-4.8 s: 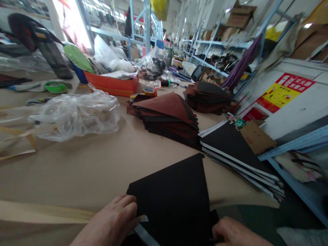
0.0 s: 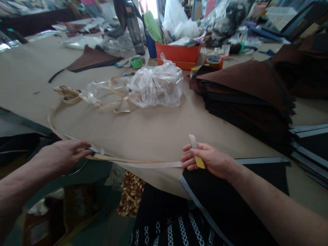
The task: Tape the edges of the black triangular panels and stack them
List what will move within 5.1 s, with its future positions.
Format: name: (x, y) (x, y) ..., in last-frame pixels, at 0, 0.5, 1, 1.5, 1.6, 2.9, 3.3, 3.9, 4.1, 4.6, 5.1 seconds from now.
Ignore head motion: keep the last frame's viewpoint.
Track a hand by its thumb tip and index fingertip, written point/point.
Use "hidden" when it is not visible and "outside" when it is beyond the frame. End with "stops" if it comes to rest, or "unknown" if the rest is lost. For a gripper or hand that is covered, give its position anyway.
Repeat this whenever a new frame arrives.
black triangular panel: (246, 195) (246, 195) (246, 195) (246, 195) (246, 195) hidden outside outside stops
black triangular panel with brown back: (249, 79) (249, 79) (249, 79) (249, 79) (249, 79) (249, 79) (249, 79) (249, 79) (247, 75) outside (230, 143)
long beige tape strip: (118, 161) (116, 162) (114, 165) (114, 164) (114, 164) hidden hidden (174, 142) (176, 142) (181, 146) (191, 171)
yellow-handled blade: (197, 152) (198, 162) (198, 181) (194, 186) (194, 186) hidden outside hidden hidden hidden (298, 13)
left hand: (96, 149)/(96, 150) (179, 163)/(176, 164) (180, 164)/(176, 166) (183, 168)/(181, 172) (185, 170)/(184, 174) unknown
right hand: (188, 149)/(185, 149) (196, 162)/(193, 168) (192, 172)/(190, 153) (188, 172)/(184, 163) (187, 172)/(184, 163) unknown

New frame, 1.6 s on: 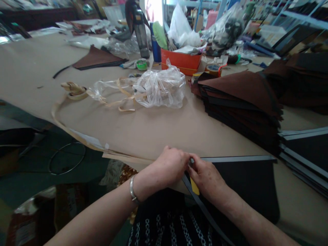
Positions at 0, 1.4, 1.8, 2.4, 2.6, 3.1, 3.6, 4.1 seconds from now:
black triangular panel: (245, 186) hidden outside outside stops
black triangular panel with brown back: (241, 86) (241, 86) (241, 86) (241, 86) (241, 84) (307, 54) (225, 143) (215, 144)
long beige tape strip: (120, 156) hidden hidden (175, 140) (178, 140) (183, 142) (192, 164) (187, 156)
yellow-handled blade: (194, 180) hidden outside outside outside hidden (281, 38) (242, 184)

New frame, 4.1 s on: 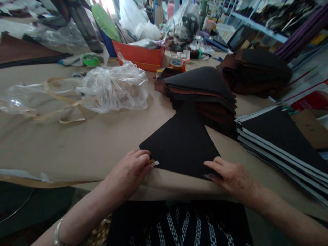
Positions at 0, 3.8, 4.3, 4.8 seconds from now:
black triangular panel with brown back: (183, 143) (184, 152) stops
long beige tape strip: (155, 164) (88, 187) (80, 187) (84, 193)
yellow-handled blade: (211, 176) (240, 165) (218, 159) (161, 171)
left hand: (152, 164)/(147, 170) (38, 185)/(8, 205) unknown
right hand: (213, 174)/(203, 165) (232, 171)/(232, 171) (217, 167)/(214, 167) (156, 167)/(152, 171)

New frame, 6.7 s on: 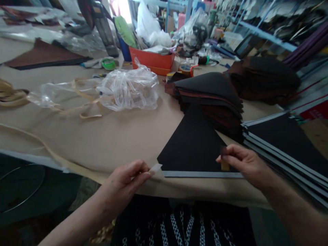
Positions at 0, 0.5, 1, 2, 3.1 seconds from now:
black triangular panel with brown back: (194, 147) (205, 152) (213, 176) (212, 179) (212, 179)
long beige tape strip: (87, 173) (105, 165) (115, 161) (127, 158) (174, 165)
yellow-handled blade: (224, 159) (235, 161) (234, 161) (234, 160) (237, 134)
left hand: (150, 172)/(144, 181) (174, 169)/(169, 177) (178, 165)/(171, 172) (199, 172)/(193, 178) unknown
right hand: (221, 157)/(218, 158) (237, 167)/(237, 170) unknown

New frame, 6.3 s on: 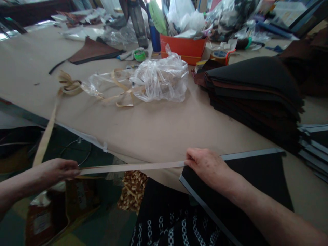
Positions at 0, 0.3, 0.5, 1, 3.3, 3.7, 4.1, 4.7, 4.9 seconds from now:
black triangular panel with brown back: (249, 184) (249, 184) (249, 184) (249, 184) outside outside stops
black triangular panel: (254, 74) (254, 74) (254, 74) (254, 74) (254, 74) (254, 74) (247, 68) stops
long beige tape strip: (118, 168) (131, 172) (100, 163) (109, 159) (176, 137) (178, 138) stops
yellow-handled blade: hidden (188, 150) (196, 152) (191, 180) outside (269, 78) (275, 70) (281, 99) (283, 110)
left hand: (81, 169)/(77, 176) (116, 151)/(116, 153) (167, 164)/(164, 163) (176, 166)/(171, 164) (174, 143)/(174, 144) (177, 144)/(177, 145) stops
right hand: (187, 161)/(190, 165) (188, 155)/(191, 157) (199, 156)/(198, 164) (189, 172)/(184, 157) outside (268, 83)/(265, 79) (272, 76)/(271, 81) (268, 78)/(264, 82) (275, 73)/(267, 75)

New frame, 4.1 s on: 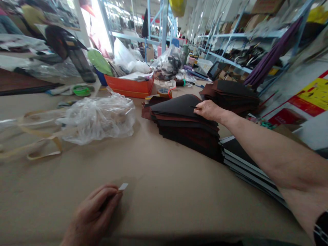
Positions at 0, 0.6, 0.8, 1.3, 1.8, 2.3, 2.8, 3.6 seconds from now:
black triangular panel: (179, 105) (180, 104) (180, 103) (183, 135) (189, 168) (185, 165) stops
long beige tape strip: (123, 187) (123, 187) (124, 187) (123, 192) (178, 224) (181, 229) (189, 203) (191, 202)
yellow-handled blade: (195, 107) (201, 128) (204, 137) (212, 165) (219, 205) (197, 212) (260, 199) (251, 200)
left hand: (121, 198)/(120, 197) (122, 195)/(120, 198) (121, 197)/(120, 199) (120, 202)/(118, 207) (173, 234)/outside (179, 234)/(169, 245) (161, 202)/(146, 211) (168, 202)/(153, 210)
right hand: (194, 111)/(196, 113) (192, 113)/(192, 114) (195, 110)/(192, 110) (218, 157)/(209, 159) (213, 213)/(205, 203) (196, 224)/(199, 230) (251, 205)/(253, 209) (246, 203)/(247, 207)

